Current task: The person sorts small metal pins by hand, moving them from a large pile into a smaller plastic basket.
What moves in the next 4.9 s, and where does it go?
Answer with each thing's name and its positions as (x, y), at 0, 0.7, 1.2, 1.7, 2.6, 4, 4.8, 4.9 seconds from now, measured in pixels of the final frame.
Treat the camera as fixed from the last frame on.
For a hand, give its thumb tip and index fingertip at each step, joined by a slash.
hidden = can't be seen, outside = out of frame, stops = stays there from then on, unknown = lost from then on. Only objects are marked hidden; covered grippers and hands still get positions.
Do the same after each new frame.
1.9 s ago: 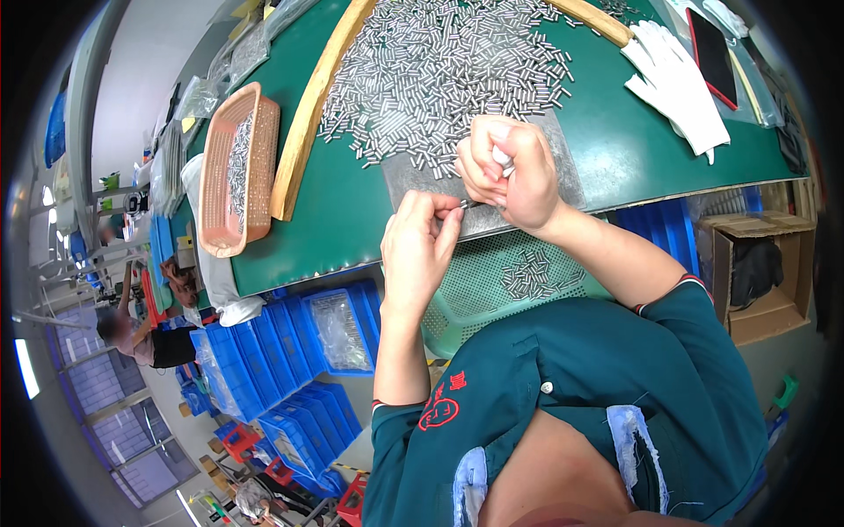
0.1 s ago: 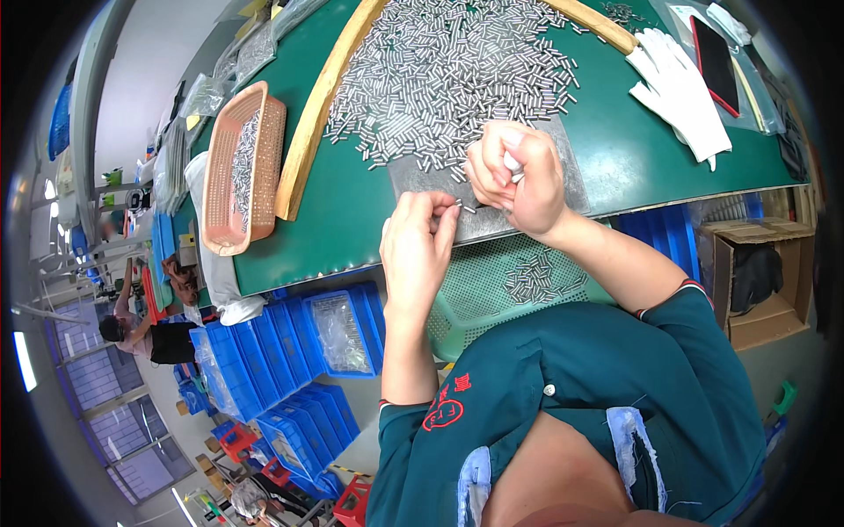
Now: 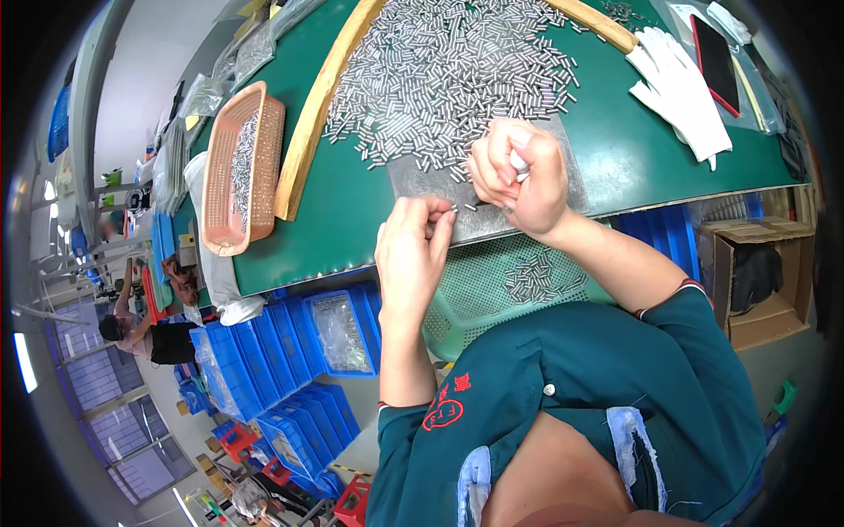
white-handled deburring tool: (516, 167) (500, 179) (505, 172) (507, 171) (512, 166) (523, 163) (512, 173) (517, 169)
left hand: (449, 218)/(441, 212) (463, 223)/(456, 220) (457, 222)/(447, 214) (462, 224)/(454, 222) (467, 211)/(462, 199) (472, 208)/(463, 204) (467, 212)/(459, 210) (470, 218)/(462, 216)
right hand: (515, 130)/(512, 174) (495, 146)/(500, 186) (500, 141)/(502, 181) (500, 138)/(504, 181) (507, 131)/(507, 172) (524, 128)/(519, 169) (508, 142)/(510, 181) (512, 136)/(515, 177)

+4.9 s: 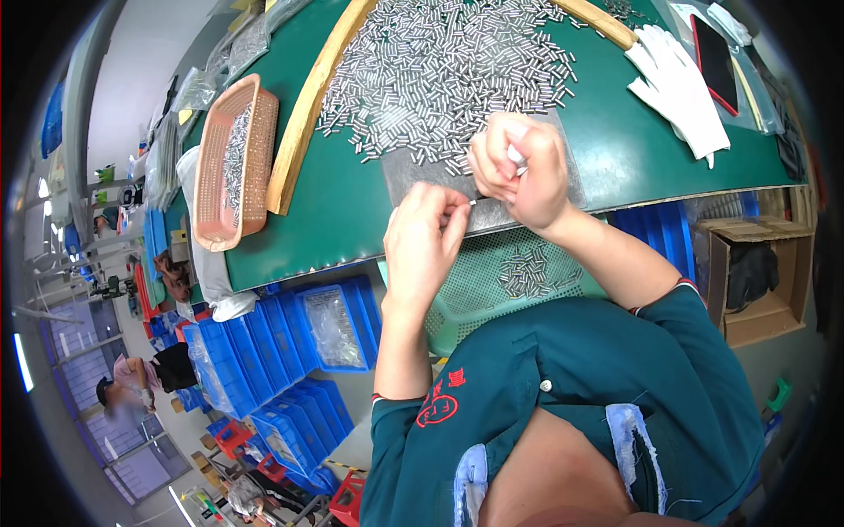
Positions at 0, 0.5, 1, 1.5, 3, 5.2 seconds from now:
white-handled deburring tool: (514, 162) (525, 155) (522, 156) (532, 156) stops
left hand: (465, 212)/(457, 209) (468, 184)/(464, 177) (467, 191)/(461, 186) (469, 193)/(463, 190) (480, 204)/(471, 193) (473, 205)/(466, 199)
right hand: (510, 129)/(512, 170) (529, 119)/(521, 161) (522, 122)/(516, 161) (534, 121)/(525, 164) stops

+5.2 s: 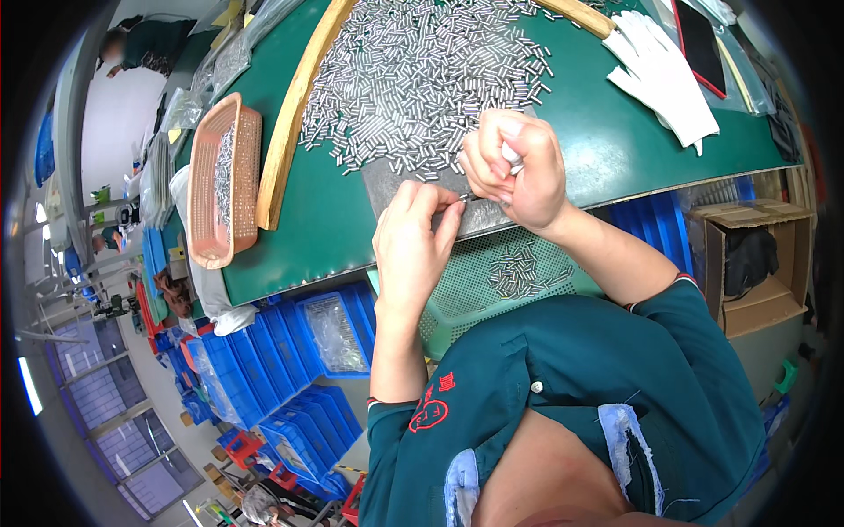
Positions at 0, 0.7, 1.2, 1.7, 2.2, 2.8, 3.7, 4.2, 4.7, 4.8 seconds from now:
small metal pin: hidden hidden hidden hidden (432, 177) (464, 198) (463, 202) (462, 204) (486, 252) hidden
left hand: (456, 210)/(448, 205) (458, 207)/(449, 206) (456, 204)/(448, 200) (457, 207)/(448, 204) (429, 189)/(423, 180) (457, 209)/(449, 205) (457, 216)/(455, 207) (455, 214)/(447, 210) (470, 245)/(462, 241) (448, 222)/(443, 216)

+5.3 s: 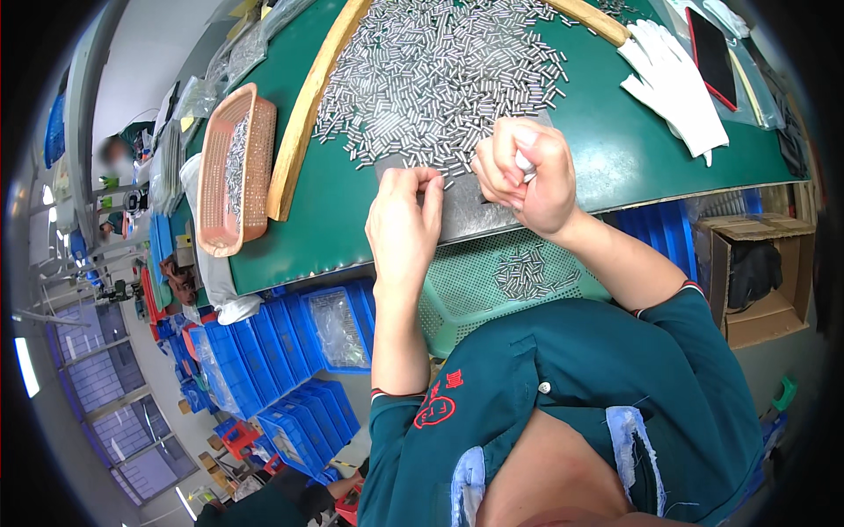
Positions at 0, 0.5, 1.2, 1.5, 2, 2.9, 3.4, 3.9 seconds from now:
white-handled deburring tool: (522, 165) (520, 166) (498, 171) (524, 159) (517, 166) (534, 154) (526, 163) (529, 162)
small metal pin: (444, 175) (473, 200) (472, 199) (472, 202) (471, 207) hidden hidden hidden
left hand: (440, 186)/(432, 182) (466, 211)/(458, 209) (467, 208)/(456, 207) (466, 210)/(467, 202) (466, 215)/(457, 211) (468, 218)/(462, 210) (463, 202)/(456, 193) (470, 210)/(466, 201)
right hand: (520, 136)/(519, 176) (516, 133)/(517, 175) (494, 146)/(500, 185) (522, 127)/(521, 169) (512, 130)/(517, 176) (534, 119)/(523, 166) (523, 131)/(518, 171) (528, 128)/(521, 172)

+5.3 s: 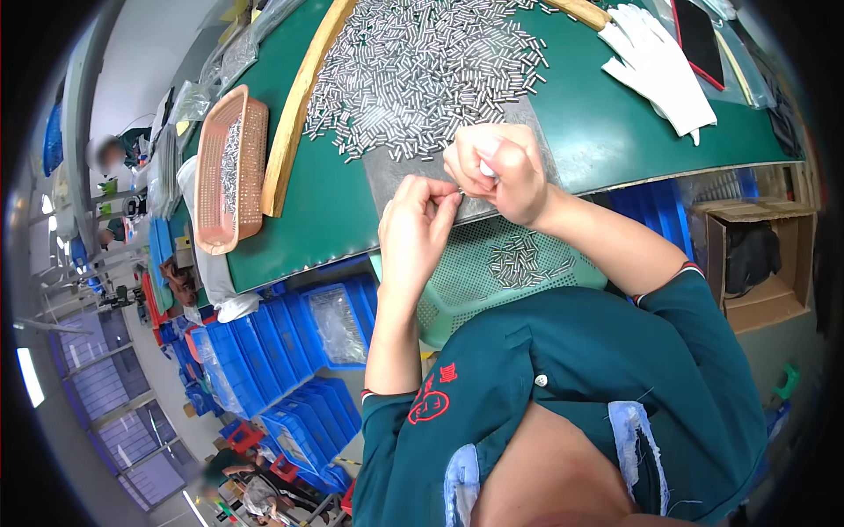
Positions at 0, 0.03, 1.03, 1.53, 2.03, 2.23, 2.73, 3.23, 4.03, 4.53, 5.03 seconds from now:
white-handled deburring tool: (487, 170) (485, 173) (527, 149) (515, 161) (523, 145) (523, 146) (517, 149) (516, 153) (516, 150) (513, 153) (523, 150)
small metal pin: hidden hidden (456, 178) (468, 187) (465, 190) (464, 191) (467, 193) (488, 228) hidden hidden hidden
left hand: (456, 198)/(446, 195) (455, 198)/(445, 195) (449, 187)/(441, 180) (462, 196)/(453, 192) (460, 199)/(464, 193) (457, 201)/(453, 195) (461, 201)/(451, 200) (475, 230)/(468, 224) (456, 201)/(448, 192) (462, 203)/(451, 200) (462, 200)/(452, 192)
right hand: (481, 147)/(492, 183) (479, 150)/(489, 183) (525, 115)/(521, 160) (512, 132)/(509, 173) (521, 106)/(521, 152) (524, 109)/(517, 155) (515, 116)/(514, 163) (510, 122)/(512, 164) (517, 114)/(511, 163) (510, 116)/(513, 163) (523, 114)/(516, 160)

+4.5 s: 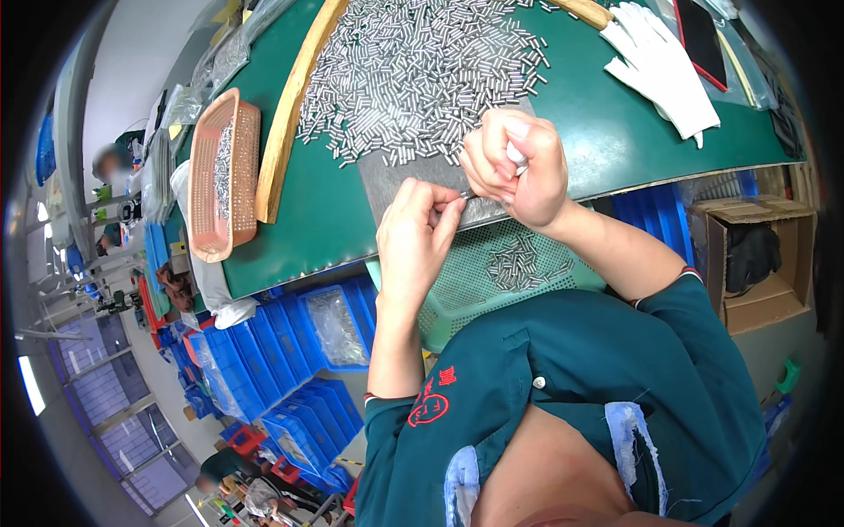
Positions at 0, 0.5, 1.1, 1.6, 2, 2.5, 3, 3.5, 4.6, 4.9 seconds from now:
white-handled deburring tool: (513, 158) (523, 155) (523, 154) (524, 154) (519, 159) (486, 190) (525, 136) hidden (495, 181) (524, 141)
small metal pin: (464, 195) (461, 193) (462, 196) (466, 198) (468, 198) (479, 222) (490, 247) hidden hidden hidden
left hand: (459, 207)/(448, 204) (460, 203)/(449, 195) (457, 204)/(446, 196) (460, 207)/(449, 207) (462, 208)/(452, 209) (463, 207)/(450, 208) (478, 235)/(471, 228) (446, 168)/(434, 161) (460, 199)/(451, 195) (458, 200)/(459, 193)
right hand: (510, 120)/(512, 168) (524, 117)/(516, 164) (521, 115)/(520, 164) (523, 116)/(519, 165) (514, 127)/(516, 174) (480, 162)/(500, 196) (525, 86)/(515, 138) unknown

